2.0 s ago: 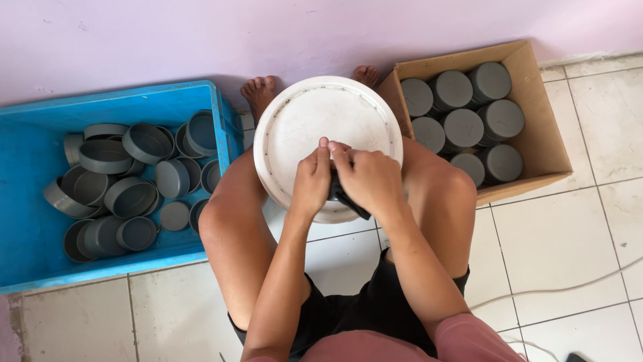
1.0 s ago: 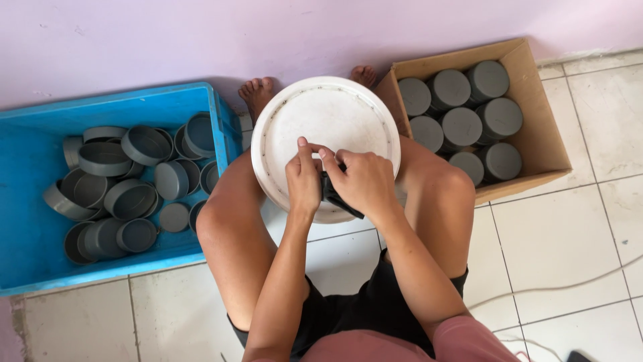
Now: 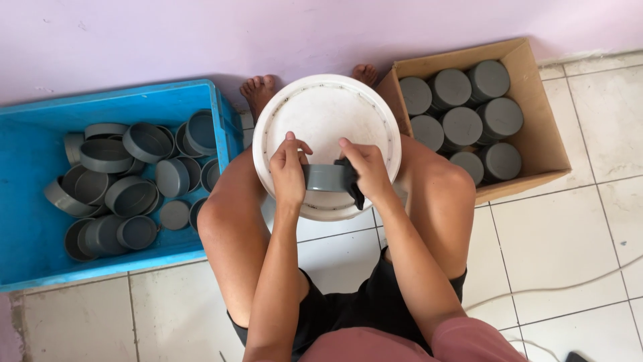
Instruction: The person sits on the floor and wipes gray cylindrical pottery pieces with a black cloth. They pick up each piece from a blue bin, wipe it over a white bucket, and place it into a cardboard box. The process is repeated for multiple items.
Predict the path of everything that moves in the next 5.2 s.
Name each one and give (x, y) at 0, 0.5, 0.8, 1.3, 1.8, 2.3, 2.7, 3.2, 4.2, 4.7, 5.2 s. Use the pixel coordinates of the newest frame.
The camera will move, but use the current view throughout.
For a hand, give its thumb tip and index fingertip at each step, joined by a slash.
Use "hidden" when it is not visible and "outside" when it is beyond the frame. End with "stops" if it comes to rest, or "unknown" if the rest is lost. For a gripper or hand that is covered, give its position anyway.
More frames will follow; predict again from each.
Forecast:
gray cylindrical pottery piece: (327, 178) (337, 168) (341, 162) (338, 159) (297, 153) (308, 150) (432, 132) (496, 164) (437, 179) (435, 180) (442, 180)
black cloth: (351, 182) (347, 189) (341, 184) (339, 179) (341, 184) (347, 160) stops
left hand: (289, 136)/(311, 155) (298, 137)/(315, 126) (314, 143)/(321, 126) (313, 151)/(330, 132) (263, 148)/(271, 126) (260, 143)/(268, 121) (391, 150)/(382, 114) (492, 144)/(485, 143) (434, 168)/(421, 169) (436, 172)/(418, 172) (439, 173)/(421, 174)
right hand: (337, 143)/(339, 167) (360, 174)/(352, 185) (342, 169)/(350, 185) (362, 148)/(356, 138) (355, 154)/(343, 163) (332, 168)/(339, 141) (435, 168)/(471, 140) (505, 170)/(511, 172) (439, 190)/(456, 185) (448, 197)/(444, 181) (455, 193)/(456, 190)

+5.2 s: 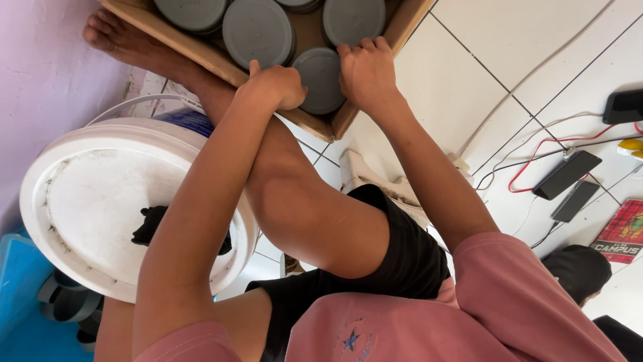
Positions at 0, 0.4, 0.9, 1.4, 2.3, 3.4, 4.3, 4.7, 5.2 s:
gray cylindrical pottery piece: (320, 80) (308, 89) hidden hidden hidden hidden hidden hidden hidden
black cloth: (163, 227) (163, 227) (186, 226) (183, 216) (161, 251) (161, 251) (161, 251) (161, 251) (164, 258)
gray cylindrical pottery piece: (84, 241) (84, 241) (84, 241) (84, 241) (84, 241) (84, 241) (61, 312) (24, 349) (84, 298)
left hand: (304, 87)/(286, 104) (259, 50)/(248, 54) (147, 240)/(130, 224) (160, 229)/(133, 214) (140, 260)/(87, 268) (138, 250)/(141, 241) (63, 344)/(67, 328) outside (132, 308)/(23, 352)
right hand: (354, 68)/(352, 67) (313, 64)/(309, 44) (196, 230)/(154, 223) (210, 224)/(164, 199) (137, 311)/(82, 281) (114, 257)/(104, 248) (30, 341)/(14, 323) outside (183, 254)/(123, 234)

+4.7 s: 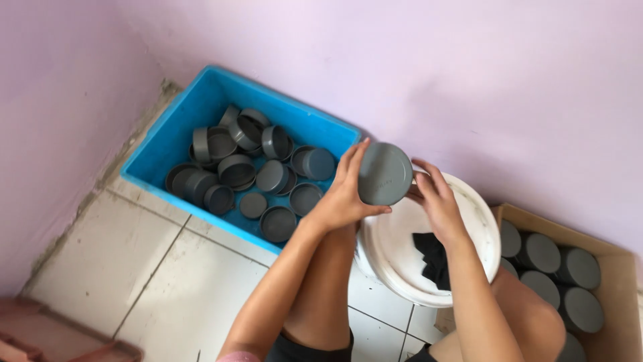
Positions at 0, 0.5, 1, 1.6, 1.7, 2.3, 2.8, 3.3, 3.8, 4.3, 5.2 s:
black cloth: (433, 258) (432, 253) (468, 239) (460, 224) (463, 228) (473, 236) (474, 233) (481, 242) (474, 241) (465, 246) (458, 236)
gray cylindrical pottery piece: (384, 174) (423, 212) (439, 235) (445, 230) (444, 230) (449, 236) (447, 237) (448, 238) (445, 238) (442, 237) (439, 234)
left hand: (393, 212)/(367, 137) (446, 248)/(418, 189) (455, 270)/(446, 210) (451, 253)/(458, 209) (446, 247)/(457, 209) (460, 267)/(461, 212) (452, 269)/(452, 209) (451, 263)/(455, 210) (451, 264)/(453, 211) (428, 269)/(450, 218) (440, 266)/(447, 219)
right hand: (419, 175)/(415, 160) (417, 260)/(442, 228) (461, 235)/(469, 221) (451, 227)/(451, 214) (452, 233)/(452, 218) (465, 238)/(468, 224) (470, 237)/(471, 225) (469, 255)/(467, 232) (461, 251)/(462, 230) (459, 261)/(456, 242) (452, 239)/(449, 228)

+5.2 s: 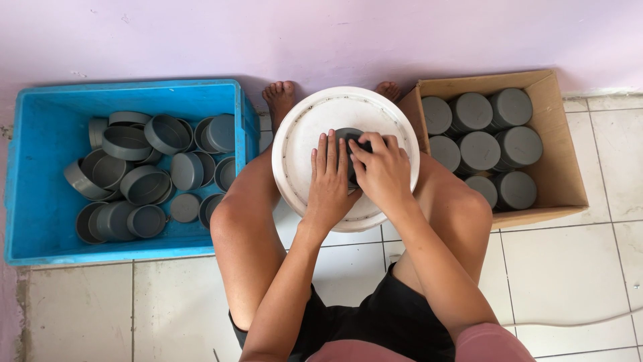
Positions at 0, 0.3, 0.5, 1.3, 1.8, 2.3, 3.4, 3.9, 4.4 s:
black cloth: (359, 153) (353, 163) (356, 165) (361, 196) (353, 143) (355, 184) (346, 143) (361, 178) (353, 138)
left hand: (362, 186)/(344, 139) (359, 187)/(334, 137) (350, 187)/(334, 139) (349, 184)/(329, 139) (363, 186)/(330, 135) (346, 185)/(329, 140) (367, 189)/(326, 137) (363, 186)/(329, 138) (365, 193)/(326, 141)
right hand: (356, 158)/(350, 148) (357, 171)/(350, 162) (359, 177)/(350, 169) (358, 193)/(351, 192) (352, 151)/(346, 148) (357, 188)/(351, 189) (347, 152)/(345, 151) (362, 180)/(358, 177) (357, 144)/(352, 140)

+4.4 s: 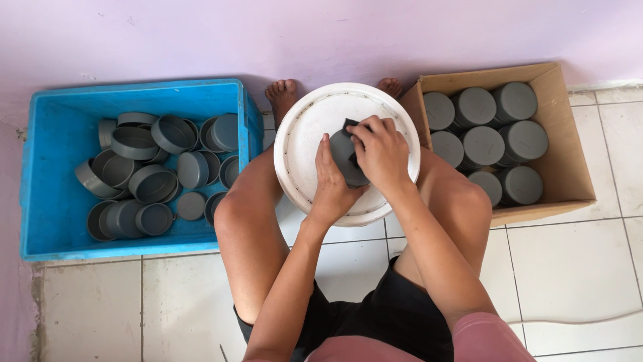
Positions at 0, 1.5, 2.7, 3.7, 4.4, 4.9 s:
black cloth: (353, 133) (368, 123) (341, 127) (354, 169) (369, 171) (357, 121)
left hand: (366, 187)/(326, 136) (367, 187)/(327, 134) (371, 183)/(319, 137) (358, 179)/(316, 137) (341, 181)/(341, 135) (368, 179)/(342, 137)
right hand: (356, 138)/(352, 135) (376, 130)/(368, 124) (331, 140)/(323, 132) (348, 171)/(341, 166) (360, 180)/(368, 156) (355, 132)/(352, 115)

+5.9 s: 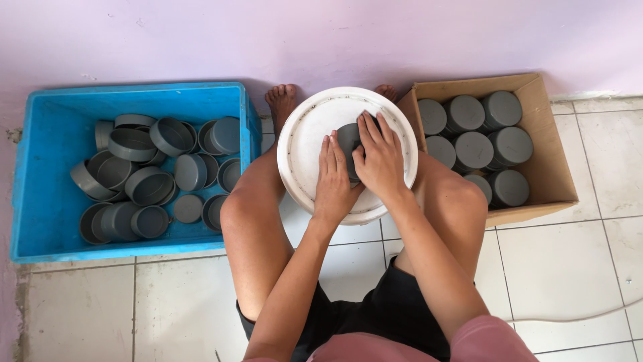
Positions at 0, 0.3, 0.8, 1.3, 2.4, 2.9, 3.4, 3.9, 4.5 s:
black cloth: (370, 126) (368, 163) (339, 152) (354, 123) (372, 167) (340, 135) (375, 141) (370, 164) (377, 147)
left hand: (370, 181)/(336, 137) (361, 184)/(330, 139) (346, 176)/(311, 139) (367, 184)/(313, 139) (340, 176)/(308, 137) (365, 182)/(308, 136) (365, 182)/(324, 136) (352, 176)/(354, 124) (358, 168)/(355, 127)
right hand: (362, 147)/(359, 117) (365, 184)/(360, 154) (346, 171)/(328, 152) (353, 121)/(348, 118) (343, 177)/(332, 166) (330, 129)/(324, 129) (373, 127)/(378, 124) (364, 173)/(371, 149) (360, 160)/(367, 134)

